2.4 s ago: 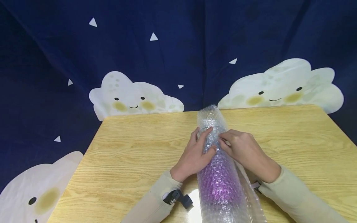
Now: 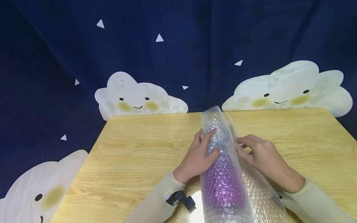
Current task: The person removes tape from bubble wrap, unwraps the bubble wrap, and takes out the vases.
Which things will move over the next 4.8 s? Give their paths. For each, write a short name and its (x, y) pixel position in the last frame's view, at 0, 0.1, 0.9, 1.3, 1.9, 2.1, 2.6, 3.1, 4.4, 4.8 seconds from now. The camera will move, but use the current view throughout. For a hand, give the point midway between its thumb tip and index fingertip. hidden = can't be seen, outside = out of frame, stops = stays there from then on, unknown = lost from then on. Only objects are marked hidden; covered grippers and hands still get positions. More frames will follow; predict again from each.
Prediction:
right hand: (237, 145) (238, 146) (243, 146) (244, 145) (247, 143) (248, 143) (251, 144) (252, 145) (257, 148) (258, 150)

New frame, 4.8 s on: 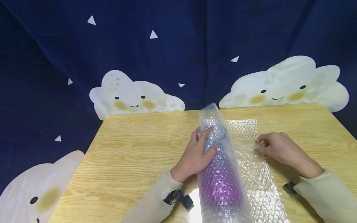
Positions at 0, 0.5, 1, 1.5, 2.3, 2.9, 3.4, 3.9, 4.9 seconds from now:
right hand: (255, 147) (255, 149) (255, 148) (259, 141) (271, 134) (262, 142) (250, 149) (243, 154) (239, 160)

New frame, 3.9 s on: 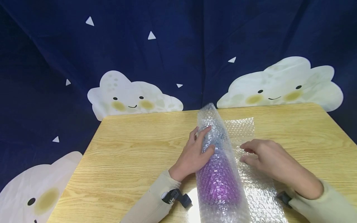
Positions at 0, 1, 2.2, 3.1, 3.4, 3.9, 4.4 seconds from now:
right hand: (241, 153) (237, 159) (238, 164) stops

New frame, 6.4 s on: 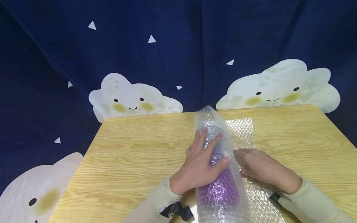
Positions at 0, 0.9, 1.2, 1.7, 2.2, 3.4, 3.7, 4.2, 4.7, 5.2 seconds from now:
left hand: (226, 145) (228, 153) (227, 154) (226, 154) stops

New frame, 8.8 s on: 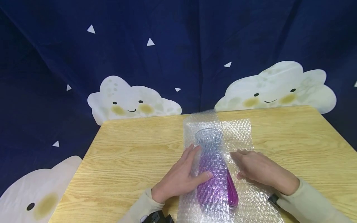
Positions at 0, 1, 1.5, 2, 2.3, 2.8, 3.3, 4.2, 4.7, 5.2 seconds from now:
left hand: (207, 157) (205, 156) (202, 154) (201, 154) (201, 155) (200, 156) (198, 155) (196, 153) unknown

